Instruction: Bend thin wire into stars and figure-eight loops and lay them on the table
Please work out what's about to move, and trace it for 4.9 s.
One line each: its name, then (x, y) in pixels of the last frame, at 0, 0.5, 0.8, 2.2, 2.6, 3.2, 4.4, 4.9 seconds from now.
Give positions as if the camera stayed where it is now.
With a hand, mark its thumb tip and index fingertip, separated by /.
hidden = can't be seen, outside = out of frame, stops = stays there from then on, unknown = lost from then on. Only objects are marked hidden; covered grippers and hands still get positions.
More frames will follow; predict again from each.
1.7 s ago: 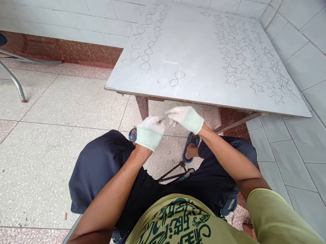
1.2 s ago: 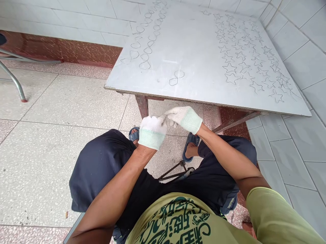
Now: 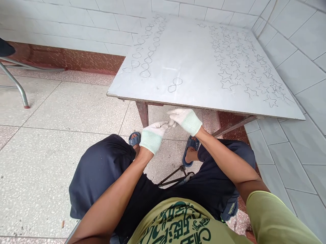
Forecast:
thin wire bent into a star: (169, 122) (169, 124) (169, 125) (164, 121) (165, 125) (167, 122) (165, 126) (164, 127)
left hand: (170, 123)/(169, 122) (168, 125)/(168, 126) (168, 128)/(169, 128) (159, 124)/(162, 130) unknown
right hand: (169, 117)/(165, 117) (169, 118)/(164, 117) (168, 120)/(163, 120) (169, 120)/(167, 120) (168, 121)/(169, 129) (171, 115)/(171, 122) (167, 116)/(167, 124) (169, 119)/(163, 119)

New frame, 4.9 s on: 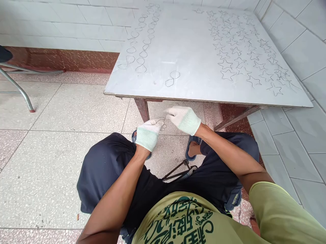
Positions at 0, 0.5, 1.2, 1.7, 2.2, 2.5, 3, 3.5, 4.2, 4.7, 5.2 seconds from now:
left hand: (166, 119)/(165, 120) (170, 122)/(169, 122) (166, 120)/(165, 118) (158, 124)/(160, 121) unknown
right hand: (168, 114)/(163, 115) (170, 116)/(163, 116) (171, 114)/(166, 115) (173, 121)/(168, 121) (173, 118)/(169, 120) (171, 117)/(169, 121) (166, 119)/(164, 120) (163, 124)/(170, 128) (168, 117)/(165, 118) (167, 117)/(167, 122) (169, 108)/(166, 112)

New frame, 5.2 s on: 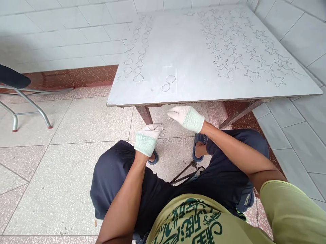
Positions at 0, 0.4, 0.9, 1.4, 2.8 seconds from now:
thin wire bent into a star: (164, 126) (166, 125) (166, 126) (167, 125) (166, 120)
left hand: (165, 125)/(162, 126) (167, 125)/(164, 126) (165, 126)/(163, 127) (165, 126)/(163, 128) (159, 123)/(157, 121)
right hand: (168, 112)/(167, 117) (170, 118)/(165, 117) (171, 120)/(172, 125) (173, 121)/(173, 125) (172, 112)/(174, 117)

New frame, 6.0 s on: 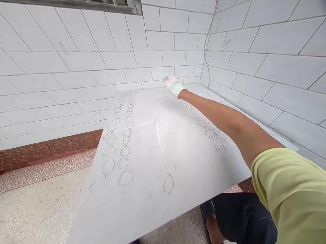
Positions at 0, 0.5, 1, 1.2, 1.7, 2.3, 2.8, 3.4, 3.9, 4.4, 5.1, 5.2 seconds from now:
thin wire, figure-eight piece: (169, 178) (171, 180) (184, 208) (183, 222) (176, 208) (174, 237) (160, 243) (163, 233) (168, 237) outside outside outside
right hand: (162, 78)/(164, 83) (173, 214)/(165, 186) (185, 225)/(176, 224) (185, 222)/(178, 235) (180, 196)/(175, 201) (184, 210)/(184, 221) (174, 219)/(170, 227) (180, 231)/(173, 226) outside outside outside outside

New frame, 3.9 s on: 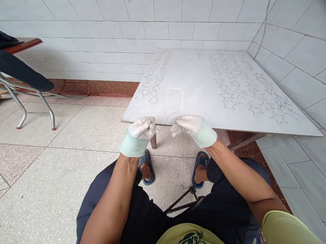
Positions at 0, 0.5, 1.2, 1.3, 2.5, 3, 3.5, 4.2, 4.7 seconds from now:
thin wire, figure-eight piece: (167, 120) (167, 122) (158, 125) (145, 125) (136, 113) (136, 115) (141, 109) (143, 106) (156, 99)
left hand: (154, 119)/(152, 122) (145, 121)/(143, 127) (167, 128)/(166, 118) (169, 129)/(172, 129) (155, 123)/(158, 126) (160, 125)/(162, 128) (166, 127)/(168, 132) (168, 129)/(169, 132) (173, 140)/(172, 137)
right hand: (173, 121)/(170, 125) (181, 124)/(178, 129) (175, 129)/(183, 141) (174, 134)/(180, 143) (176, 127)/(171, 119) (179, 129)/(176, 137) unknown

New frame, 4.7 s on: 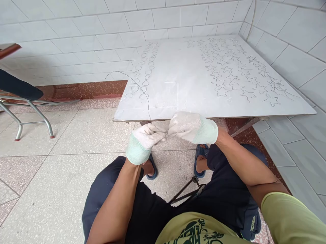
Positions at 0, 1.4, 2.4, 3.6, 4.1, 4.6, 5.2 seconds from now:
thin wire, figure-eight piece: (146, 95) (141, 102) (151, 108) (160, 100) (164, 103) (159, 101) (161, 115)
left hand: (165, 134)/(164, 131) (161, 131)/(158, 133) (164, 132)/(163, 138) unknown
right hand: (169, 134)/(170, 140) (164, 134)/(168, 138) (170, 137)/(172, 144) (168, 139)/(168, 143) (168, 138)/(170, 144) (170, 134)/(171, 140) (174, 131)/(179, 138)

